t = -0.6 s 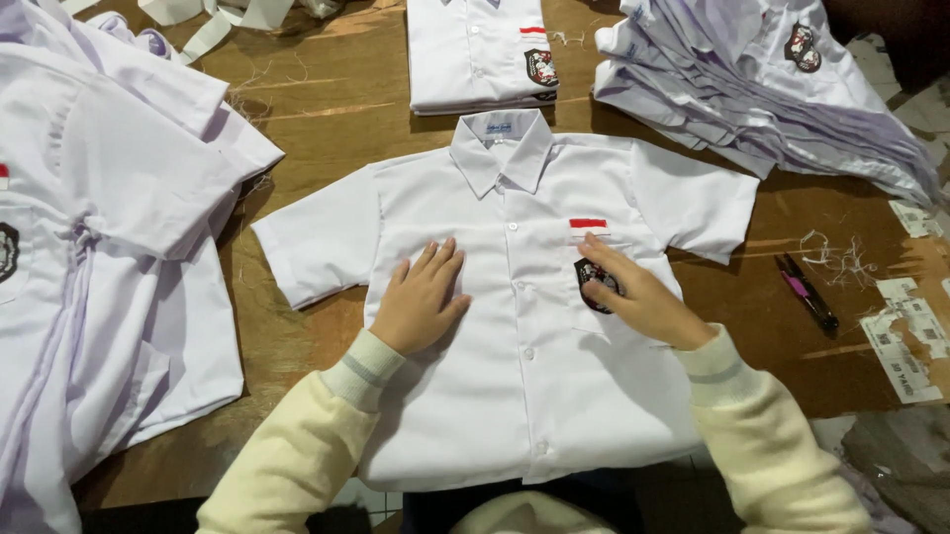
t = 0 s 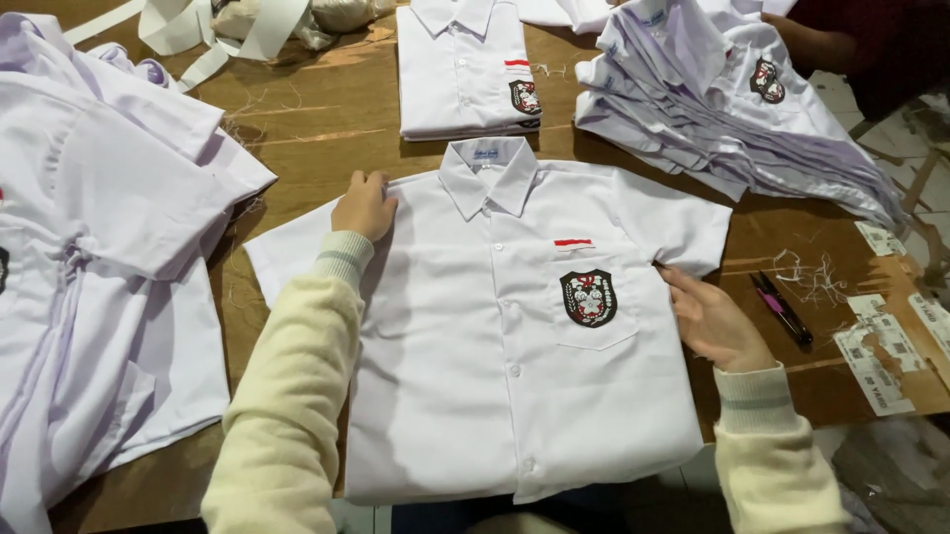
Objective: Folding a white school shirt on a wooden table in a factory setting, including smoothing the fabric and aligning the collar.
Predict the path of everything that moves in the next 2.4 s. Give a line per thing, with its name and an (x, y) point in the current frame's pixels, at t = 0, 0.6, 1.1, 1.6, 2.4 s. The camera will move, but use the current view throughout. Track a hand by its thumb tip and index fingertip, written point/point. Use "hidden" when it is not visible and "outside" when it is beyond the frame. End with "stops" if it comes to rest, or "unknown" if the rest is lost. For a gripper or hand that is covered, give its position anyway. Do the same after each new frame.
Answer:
white short-sleeved school shirt: (508, 323) (520, 301) (624, 232) (811, 106) (507, 289)
left hand: (394, 203)/(386, 181) (397, 146)/(391, 139) unknown
right hand: (675, 273)/(650, 269) (747, 245)/(718, 224) unknown

